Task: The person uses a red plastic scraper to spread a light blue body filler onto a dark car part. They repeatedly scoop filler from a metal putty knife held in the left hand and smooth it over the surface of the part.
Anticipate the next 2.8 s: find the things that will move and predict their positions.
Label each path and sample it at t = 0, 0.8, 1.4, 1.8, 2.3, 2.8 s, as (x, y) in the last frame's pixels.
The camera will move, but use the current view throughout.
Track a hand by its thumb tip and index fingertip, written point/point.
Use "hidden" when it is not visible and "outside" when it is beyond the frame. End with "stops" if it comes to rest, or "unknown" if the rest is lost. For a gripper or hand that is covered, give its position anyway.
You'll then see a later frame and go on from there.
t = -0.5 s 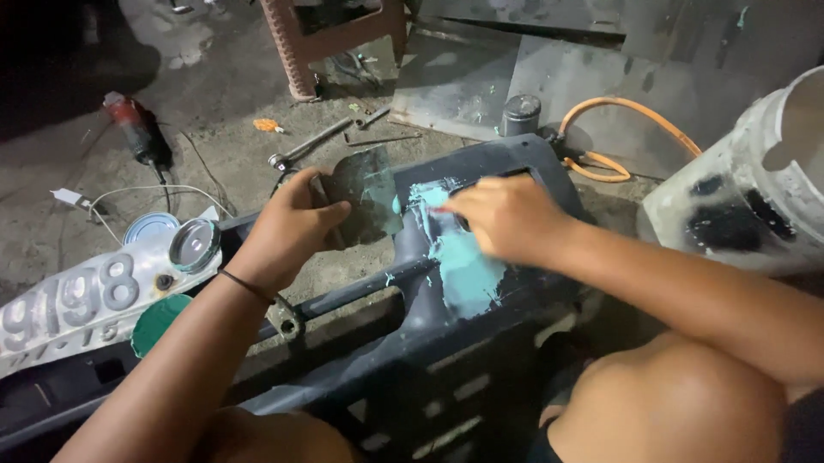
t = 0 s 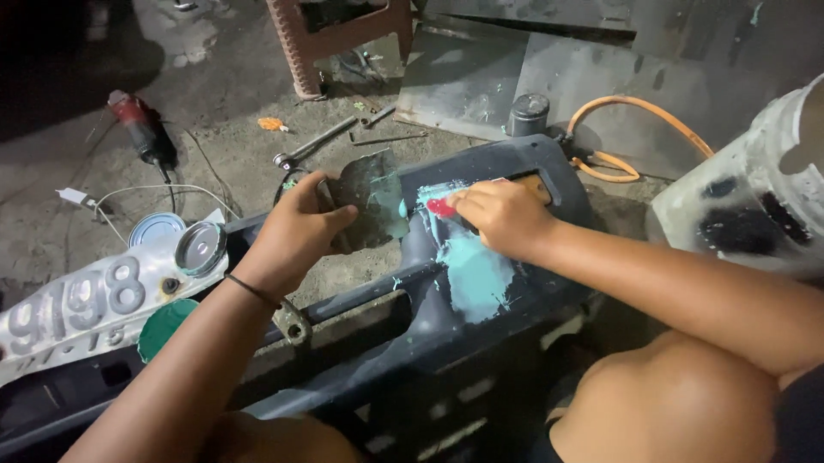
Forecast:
red plastic scraper: (442, 207) (444, 210) (454, 205) (455, 228) (482, 221) (451, 194)
metal putty knife: (367, 199) (360, 202) (373, 204) (369, 203) (373, 203) (412, 222)
left hand: (357, 208)/(353, 180) (350, 213)/(345, 183) (367, 209)/(365, 187) (357, 209)/(356, 186) (360, 213)/(356, 183) (404, 226)/(402, 202)
right hand: (469, 202)/(453, 208) (480, 208)/(456, 209) (492, 204)/(465, 200) (472, 236)/(460, 236) (505, 227)/(485, 216) (502, 193)/(468, 188)

